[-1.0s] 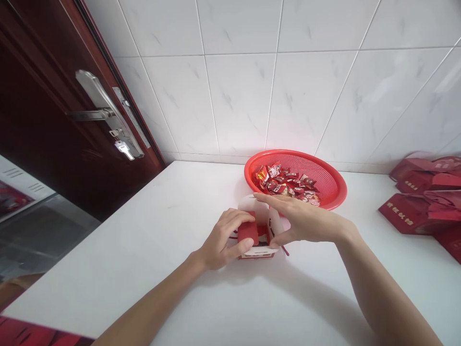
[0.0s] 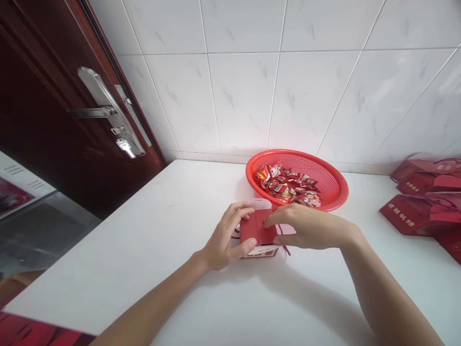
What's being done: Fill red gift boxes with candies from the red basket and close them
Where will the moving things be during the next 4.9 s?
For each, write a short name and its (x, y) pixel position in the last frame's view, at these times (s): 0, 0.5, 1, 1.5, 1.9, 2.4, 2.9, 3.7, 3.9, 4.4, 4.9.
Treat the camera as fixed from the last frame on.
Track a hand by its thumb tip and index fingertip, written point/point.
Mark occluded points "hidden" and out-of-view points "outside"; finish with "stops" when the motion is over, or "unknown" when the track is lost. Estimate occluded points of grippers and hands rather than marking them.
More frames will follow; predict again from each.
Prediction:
left hand: (255, 239)/(258, 214) (253, 238)/(255, 216) (252, 237)/(255, 217) (252, 238)/(256, 217) (253, 238)/(257, 219) (254, 240)/(258, 219) (255, 240)/(257, 220) (253, 239)/(257, 221) (253, 239)/(257, 221) (247, 234)/(252, 218) (247, 228)/(253, 222)
right hand: (277, 238)/(279, 244) (279, 239)/(287, 247) (278, 240)/(285, 246) (278, 241)/(281, 246) (279, 240)/(278, 244) (281, 239)/(279, 246) (282, 238)/(278, 245) (281, 240)/(279, 245) (282, 239)/(279, 246) (278, 230)/(280, 237) (276, 221)/(276, 223)

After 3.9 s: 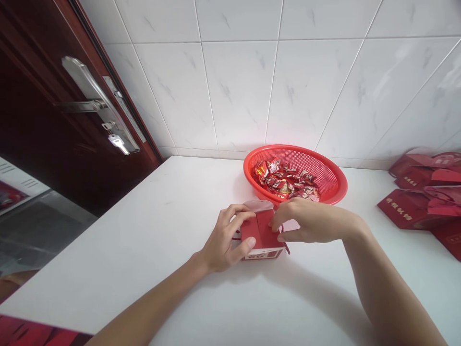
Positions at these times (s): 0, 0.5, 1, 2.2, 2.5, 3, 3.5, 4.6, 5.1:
red gift box with red cord handles: (261, 235) (261, 236) (261, 236) (260, 237) (257, 237) (248, 237) (249, 238) (248, 243) (247, 244)
left hand: (251, 236)/(255, 218) (245, 231)/(250, 215) (245, 225)/(251, 219) (253, 223)/(251, 217) (251, 227)/(250, 211) (242, 227)/(246, 207) (242, 227)/(245, 208) (229, 225)/(241, 218) (224, 211)/(231, 206)
right hand: (280, 236)/(278, 242) (277, 227)/(278, 234) (275, 217)/(274, 220) (277, 229)/(273, 224) (272, 233)/(272, 226) (267, 237)/(276, 234) (278, 249)/(272, 245) (272, 263)/(245, 241) (269, 264)/(245, 246)

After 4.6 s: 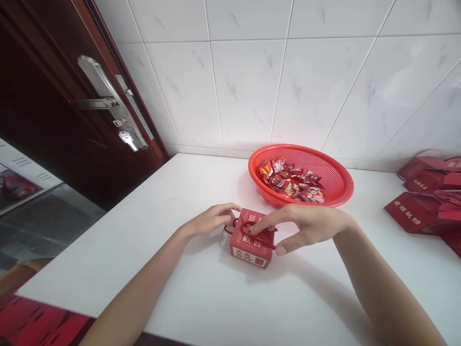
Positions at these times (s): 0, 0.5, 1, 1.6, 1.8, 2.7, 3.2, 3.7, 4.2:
red gift box with red cord handles: (252, 239) (251, 240) (248, 240) (248, 240) (248, 240) (258, 229) (255, 231) (257, 221) (262, 227)
left hand: (233, 221)/(244, 216) (229, 207)/(235, 203) (223, 216)/(234, 196) (239, 233)/(249, 202) (239, 234)/(249, 200) (258, 234)/(258, 206) (261, 230)/(256, 206) (255, 225)/(246, 200) (236, 215)/(245, 199)
right hand: (276, 259)/(250, 237) (272, 260)/(249, 242) (270, 265)/(246, 245) (261, 265)/(240, 259) (264, 271)/(241, 252) (252, 216)/(249, 203) (249, 223)/(244, 202) (256, 204)/(257, 191) (269, 202)/(269, 191)

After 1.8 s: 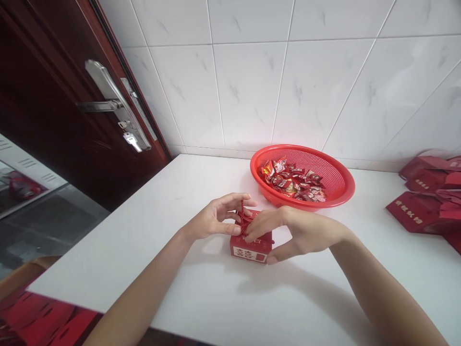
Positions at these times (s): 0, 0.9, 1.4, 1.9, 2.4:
red gift box with red cord handles: (251, 237) (260, 227) (258, 229) (259, 220) (265, 225)
left hand: (242, 232)/(251, 199) (261, 232)/(260, 205) (263, 228)/(258, 205) (257, 223)/(249, 199) (239, 214)/(248, 198)
right hand: (267, 267)/(244, 249) (255, 214)/(252, 202) (252, 221)/(247, 201) (259, 203)/(259, 190) (272, 201)/(271, 189)

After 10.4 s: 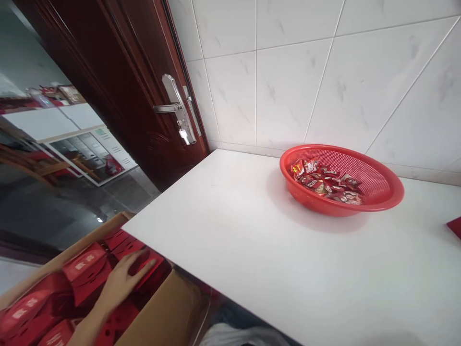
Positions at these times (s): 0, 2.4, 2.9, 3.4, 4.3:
red gift box with gold emblem and beige handles: hidden hidden hidden (249, 201) (275, 216)

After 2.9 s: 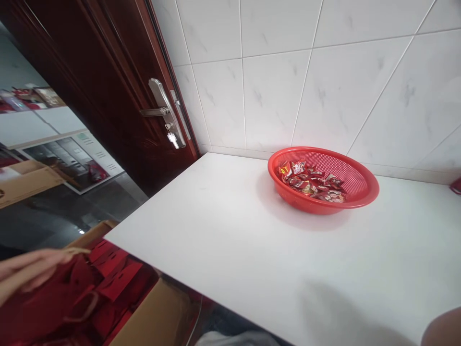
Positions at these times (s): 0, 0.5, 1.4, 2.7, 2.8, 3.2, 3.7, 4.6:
red gift box with gold emblem and beige handles: hidden (235, 204) (263, 218) (266, 214) (267, 213) (264, 205) (259, 201) (259, 201)

